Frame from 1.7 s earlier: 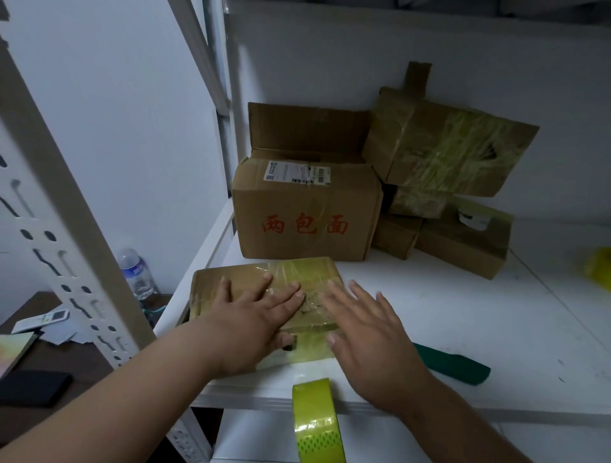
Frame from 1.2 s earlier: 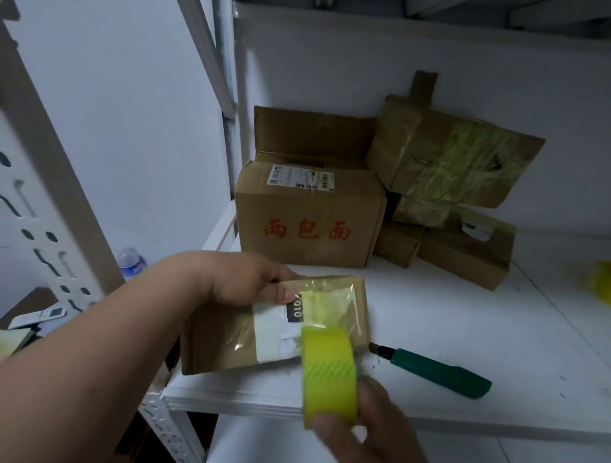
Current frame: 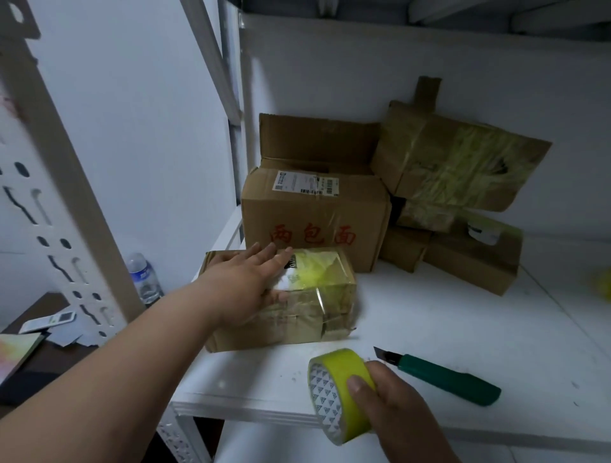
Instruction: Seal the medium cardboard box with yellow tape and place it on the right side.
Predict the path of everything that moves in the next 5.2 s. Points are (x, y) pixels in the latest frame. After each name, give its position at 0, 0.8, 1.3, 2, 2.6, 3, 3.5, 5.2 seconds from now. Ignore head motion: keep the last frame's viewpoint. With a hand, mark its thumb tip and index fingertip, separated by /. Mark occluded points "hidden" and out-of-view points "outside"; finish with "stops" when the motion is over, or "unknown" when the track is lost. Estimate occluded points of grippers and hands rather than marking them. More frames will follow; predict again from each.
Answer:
medium flat cardboard box: (282, 299) (288, 339) (283, 338) (281, 342) (279, 342) (277, 341) (270, 348) (271, 338)
yellow tape roll: (342, 394) (364, 301) (358, 329) (354, 442) (333, 460) (326, 446) (322, 438) (322, 438)
left hand: (289, 287)/(292, 244) (300, 299)/(292, 270) (302, 305)/(296, 267) (299, 303)/(293, 268) (285, 317)/(332, 286) (333, 337)/(341, 307) (319, 373)/(332, 315) (311, 380)/(313, 371)
right hand: (344, 373)/(348, 385) (397, 288)/(364, 279) (380, 313)/(371, 283) (355, 437)/(348, 407) outside/(320, 424) outside/(326, 425) (310, 395)/(333, 324) (329, 373)/(322, 365)

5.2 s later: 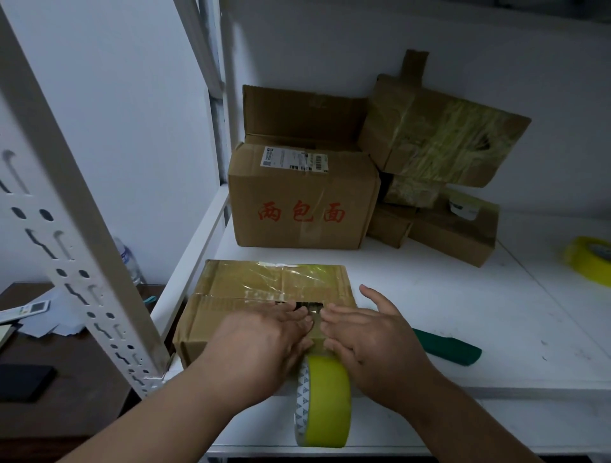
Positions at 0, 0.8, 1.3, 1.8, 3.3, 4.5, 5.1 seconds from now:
medium flat cardboard box: (267, 313) (275, 313) (280, 275) (282, 265) (276, 287) (275, 266) (280, 281)
yellow tape roll: (323, 400) (323, 400) (345, 274) (352, 290) (335, 362) (341, 290) (344, 323)
left hand: (310, 350)/(310, 343) (283, 350)/(294, 274) (301, 278)/(307, 224) (296, 276)/(289, 213) (295, 299)/(279, 234) (291, 287)/(293, 210) (297, 261)/(289, 237)

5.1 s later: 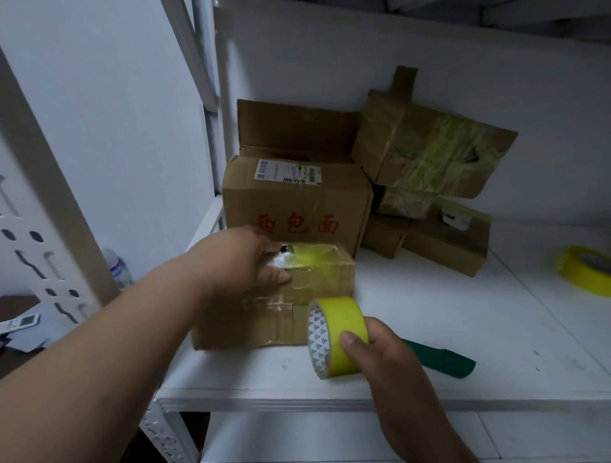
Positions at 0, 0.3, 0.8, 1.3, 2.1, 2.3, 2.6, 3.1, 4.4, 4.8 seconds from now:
medium flat cardboard box: (274, 294) (263, 312) (261, 326) (263, 327) (261, 326) (265, 310) (258, 294) (256, 288) (256, 293) (257, 293)
yellow tape roll: (337, 337) (334, 303) (320, 301) (333, 384) (330, 415) (329, 382) (327, 372) (330, 362) (318, 350) (319, 371)
left hand: (291, 274)/(283, 249) (282, 264)/(271, 244) (289, 332)/(282, 263) (292, 334)/(285, 267) (293, 350)/(301, 291) (290, 318)/(305, 277) (279, 315)/(308, 278) (313, 306)/(309, 272) (335, 362)/(331, 356) (323, 378)/(327, 382)
right hand: (341, 338)/(329, 333) (331, 289)/(321, 302) (325, 303)/(323, 321) (323, 352)/(315, 351) (332, 387)/(349, 419) (325, 387)/(319, 391) (335, 365)/(341, 376) (310, 303)/(307, 277) (326, 302)/(315, 280) (325, 301)/(312, 280)

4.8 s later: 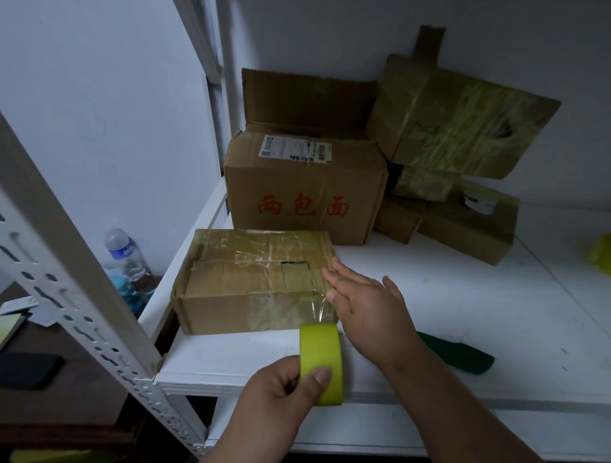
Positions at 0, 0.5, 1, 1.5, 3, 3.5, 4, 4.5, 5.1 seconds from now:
yellow tape roll: (321, 364) (321, 364) (321, 367) (323, 371) (300, 392) (300, 409) (280, 448) (261, 460) (281, 453)
green utility knife: (451, 352) (451, 352) (421, 340) (384, 332) (410, 330) (434, 340) stops
left hand: (324, 373)/(330, 375) (332, 362)/(317, 347) (332, 387)/(307, 322) (331, 394)/(311, 326) (301, 408)/(310, 349) (299, 436)/(313, 357) outside/(295, 395) (280, 432)/(265, 389) (288, 436)/(262, 424)
right hand: (330, 289)/(318, 266) (342, 290)/(332, 256) (412, 338)/(412, 333) (378, 316)/(368, 315) (406, 335)/(406, 315) (315, 359)/(311, 367) (306, 379)/(309, 400) (307, 353)/(302, 364) (307, 375)/(326, 355)

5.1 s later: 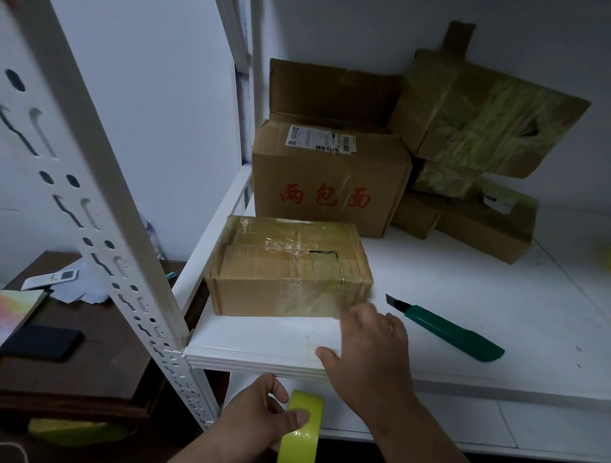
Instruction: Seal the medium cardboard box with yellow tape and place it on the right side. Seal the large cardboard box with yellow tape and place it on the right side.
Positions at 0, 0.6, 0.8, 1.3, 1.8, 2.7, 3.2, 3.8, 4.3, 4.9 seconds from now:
medium flat cardboard box: (289, 265) (292, 262) (294, 262) (431, 253) outside outside outside outside stops
yellow tape roll: (301, 428) (305, 399) stops
left hand: (308, 413)/(283, 401) (279, 265)/(249, 222) (263, 247)/(226, 229) (421, 212)/(403, 192) outside outside unknown
right hand: (326, 358)/(345, 340) (344, 278)/(355, 240) (350, 277)/(357, 240) (516, 285)/(543, 244) outside outside unknown

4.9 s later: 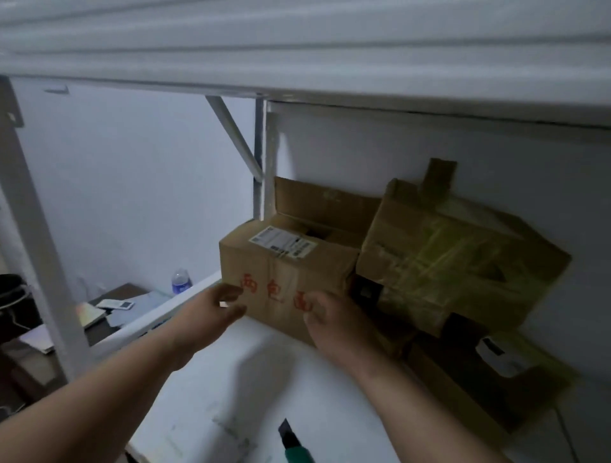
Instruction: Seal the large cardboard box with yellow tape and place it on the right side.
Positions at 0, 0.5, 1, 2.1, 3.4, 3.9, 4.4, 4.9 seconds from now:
green utility knife: (298, 455) (298, 455) (298, 455) (298, 455) outside outside stops
large cardboard box with torn tab: (458, 260) (460, 258) (461, 257) (294, 322) (263, 359) (261, 360) (261, 353) (275, 351)
left hand: (247, 303)/(245, 288) (315, 234)/(318, 219) (382, 194)/(386, 200) (71, 246)/(129, 267) (127, 318)/(160, 285) (137, 327)/(169, 304) (133, 341)/(184, 308) (157, 334)/(194, 295)
right hand: (307, 309)/(304, 295) (430, 239)/(458, 220) (553, 235)/(531, 245) outside/(309, 418) outside (308, 396)/(335, 374) (176, 343)/(223, 318) (135, 448)/(161, 421)

